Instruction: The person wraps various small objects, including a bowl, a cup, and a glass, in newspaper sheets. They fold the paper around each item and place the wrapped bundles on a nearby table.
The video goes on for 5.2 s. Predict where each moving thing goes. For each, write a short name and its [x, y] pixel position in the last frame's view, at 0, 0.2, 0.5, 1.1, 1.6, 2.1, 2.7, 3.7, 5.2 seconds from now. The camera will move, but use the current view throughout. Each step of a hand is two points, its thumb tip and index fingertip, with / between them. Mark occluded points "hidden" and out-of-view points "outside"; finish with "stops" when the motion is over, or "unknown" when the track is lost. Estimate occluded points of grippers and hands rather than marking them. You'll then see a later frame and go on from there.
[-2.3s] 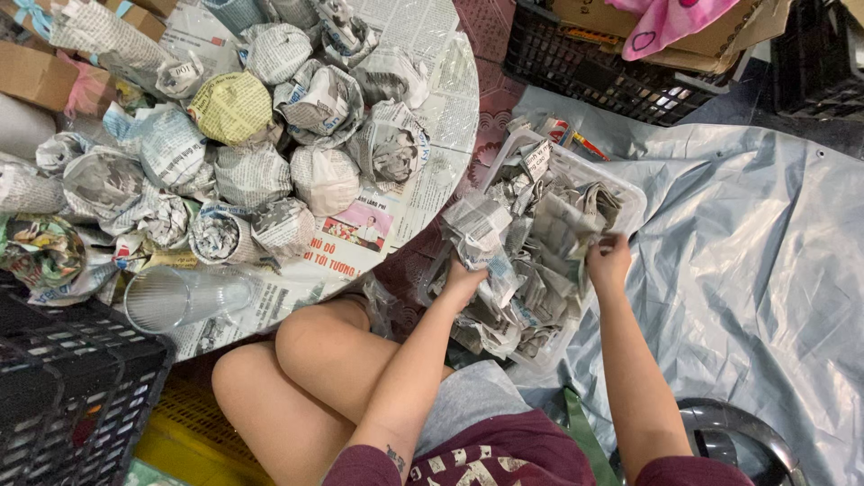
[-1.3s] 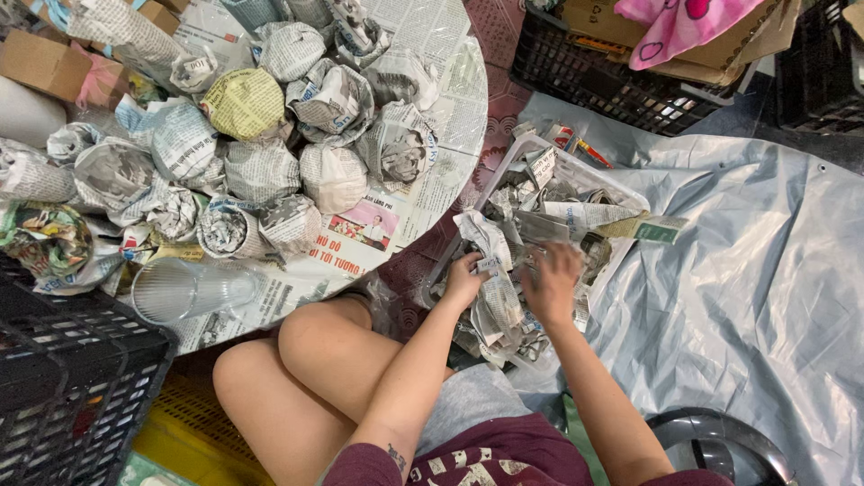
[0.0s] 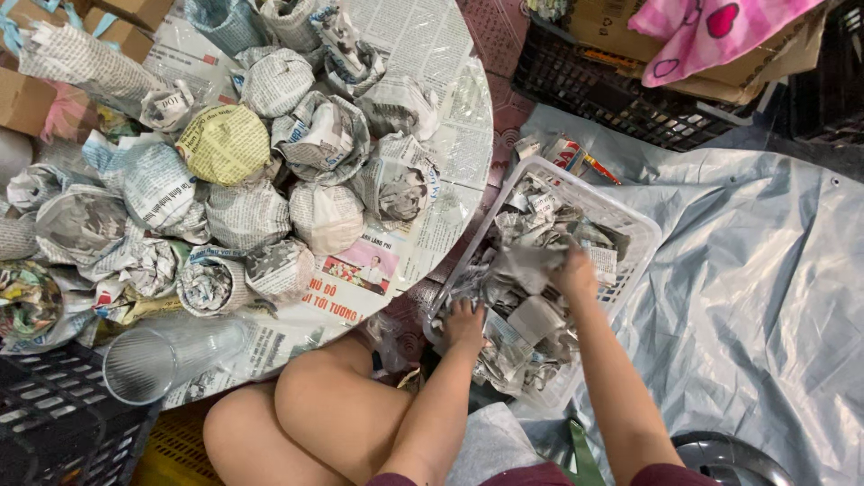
torn newspaper piece: hidden hidden hidden hidden hidden hidden hidden [445, 306] outside
pile of crumpled newspaper scraps: [529, 286] [523, 286] [529, 285] [531, 285] [534, 287] [534, 282] [539, 273] [546, 303] hidden
left hand: [486, 346]/[479, 299] [486, 345]/[477, 296] [479, 333]/[477, 302] [476, 308]/[480, 279] [478, 309]/[483, 278] [485, 325]/[482, 283] [491, 329]/[486, 285] [380, 335]/[383, 323] outside
right hand: [552, 268]/[562, 249] [531, 229]/[548, 197] [495, 282]/[514, 257] [532, 244]/[526, 226] [503, 228]/[506, 219] [554, 248]/[572, 251] [508, 232]/[510, 218] [486, 310]/[485, 322] outside

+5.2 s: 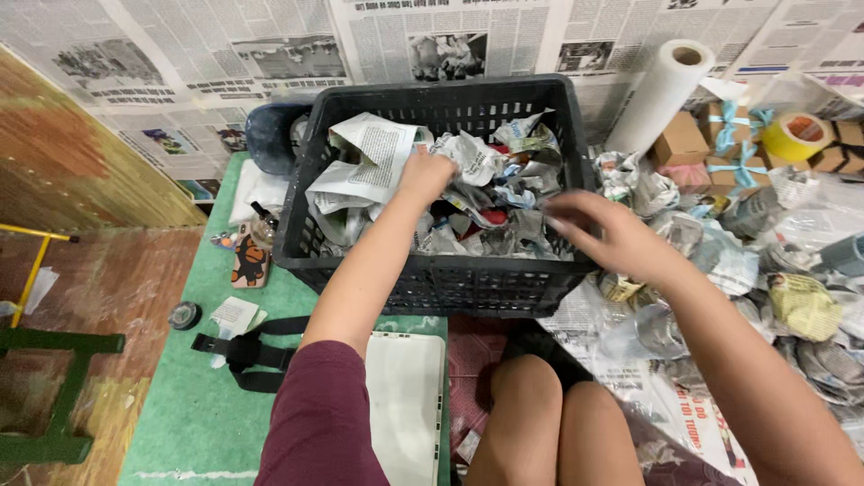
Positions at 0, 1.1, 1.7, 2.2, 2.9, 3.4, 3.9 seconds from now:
large newspaper sheet with colour photo: hidden [450, 184] [413, 186] [368, 139] [370, 168] [434, 98] [570, 135]
torn newspaper piece: [371, 159] [350, 182] hidden hidden hidden hidden hidden
left hand: [447, 174]/[452, 173] [448, 209]/[454, 174] [385, 192]/[380, 173] [297, 111]/[289, 107] [338, 112]/[353, 108] [253, 121]/[249, 115] [509, 331]/[548, 302]
right hand: [564, 233]/[556, 212] [445, 202]/[434, 146] [480, 170]/[481, 155] [531, 103]/[536, 96] [459, 218]/[447, 189] [528, 101]/[525, 94] [718, 203]/[697, 180]

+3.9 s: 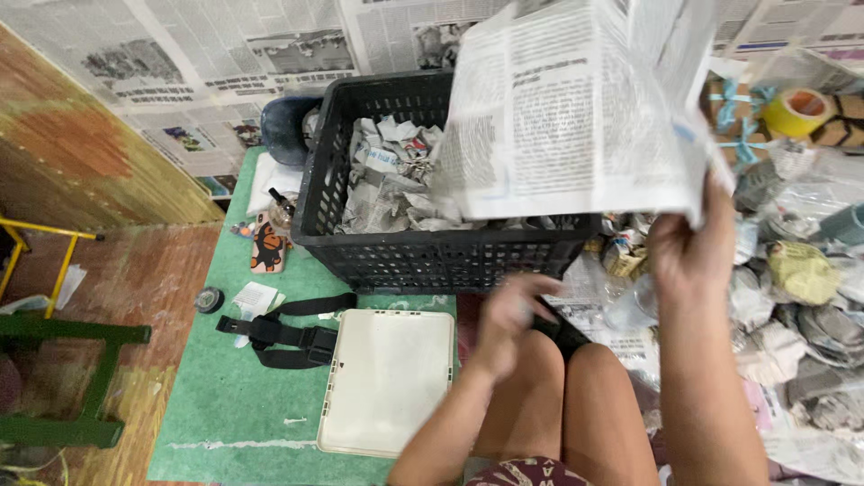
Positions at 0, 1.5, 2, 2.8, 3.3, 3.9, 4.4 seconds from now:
clear ribbed glass: [635, 302] [635, 302] [635, 302] [635, 302] [742, 346] [625, 423] [602, 439]
large newspaper sheet with colour photo: [574, 115] [581, 441] [570, 422] [589, 409] [583, 416] [572, 424] [554, 423]
left hand: [515, 305]/[554, 278] [488, 425]/[480, 400] [460, 429]/[449, 392] [653, 469]/[635, 411] [650, 470]/[630, 413] [560, 430]/[557, 396] [475, 436]/[450, 427]
right hand: [724, 177]/[702, 154] outside/[674, 462] [622, 440]/[643, 400] [659, 334]/[718, 316] [702, 344]/[795, 361] [635, 402]/[656, 360] [584, 418]/[633, 384]

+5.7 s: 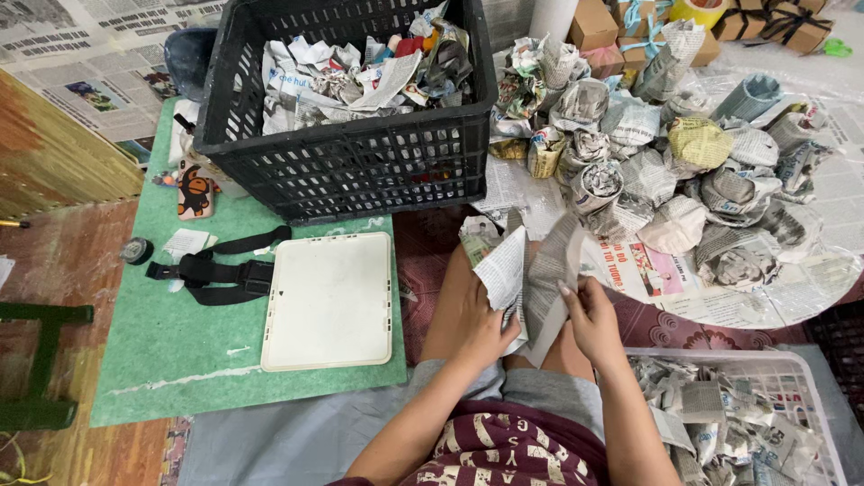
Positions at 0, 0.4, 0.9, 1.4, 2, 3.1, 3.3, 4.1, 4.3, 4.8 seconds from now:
large newspaper sheet with colour photo: [527, 286] [529, 286] [524, 286] [530, 289] [523, 283] [514, 280] [514, 280] [522, 279] [539, 281] [550, 278]
left hand: [518, 319]/[511, 285] [515, 316]/[507, 281] [505, 317]/[498, 282] [528, 322]/[524, 296] [543, 332]/[531, 300] [496, 281]/[481, 284] [488, 283]/[479, 293] [486, 274]/[489, 278] [498, 264]/[488, 259] [485, 243]/[459, 233]
right hand: [563, 290]/[567, 296] [568, 286]/[569, 288] [573, 317]/[572, 320] [575, 327]/[570, 308] [563, 329]/[559, 306] [510, 337]/[532, 309] [545, 295]/[549, 278] [515, 297]/[534, 259] [528, 299]/[533, 269] [533, 305]/[534, 272]

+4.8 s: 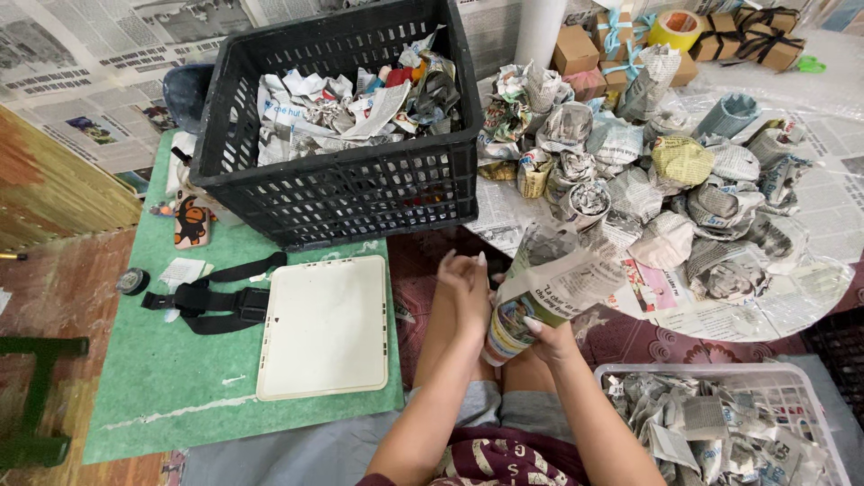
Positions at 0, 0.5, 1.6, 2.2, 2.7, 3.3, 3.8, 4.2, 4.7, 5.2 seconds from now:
large newspaper sheet with colour photo: [543, 294] [567, 281] [525, 281] [508, 283] [505, 288] [507, 296] [505, 294] [504, 285] [514, 291] [509, 291]
left hand: [477, 263]/[452, 254] [486, 292]/[501, 278] [501, 299]/[506, 281] [498, 298]/[489, 270] [516, 313]/[499, 297] [515, 314]/[503, 304] [514, 315]/[502, 288] [532, 320]/[513, 248] [533, 325]/[515, 256] [532, 323]/[513, 256]
right hand: [528, 322]/[527, 289] [533, 301]/[552, 274] [492, 320]/[507, 280] [503, 311]/[522, 275] [523, 310]/[516, 293] [522, 299]/[526, 286] [520, 297]/[513, 285] [517, 305]/[510, 298] [540, 303]/[535, 304] [531, 311]/[531, 309]

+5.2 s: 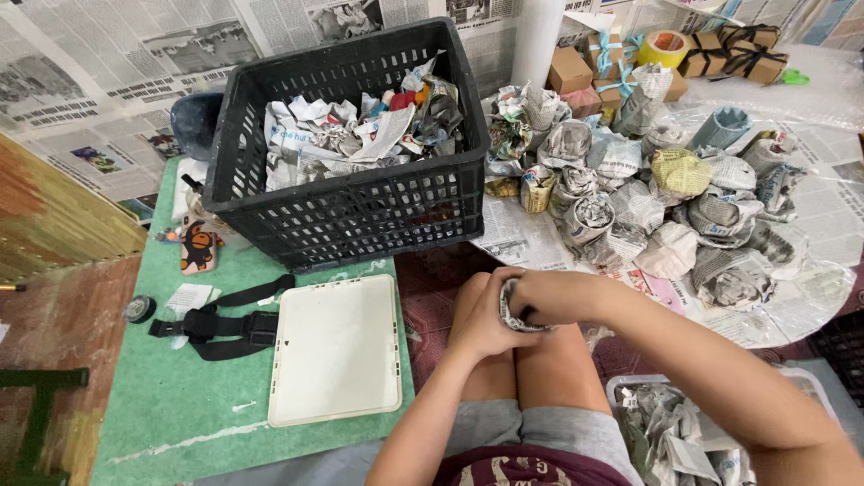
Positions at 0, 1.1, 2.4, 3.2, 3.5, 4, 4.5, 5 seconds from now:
large newspaper sheet with colour photo: [518, 305] [522, 310] [500, 301] [545, 307] [568, 295] [622, 290] [576, 298] hidden
left hand: [545, 337]/[522, 271] [552, 345]/[534, 275] [464, 283]/[464, 251] [481, 289]/[510, 273] [503, 289]/[537, 277] [621, 301]/[616, 257] [595, 307]/[601, 274] [567, 287]/[553, 260]
right hand: [541, 324]/[541, 323] [532, 321]/[530, 317] [540, 336]/[534, 306] [553, 328]/[579, 285] [596, 297]/[604, 279] [589, 300]/[605, 283] [546, 300]/[568, 268] [530, 287]/[538, 260]

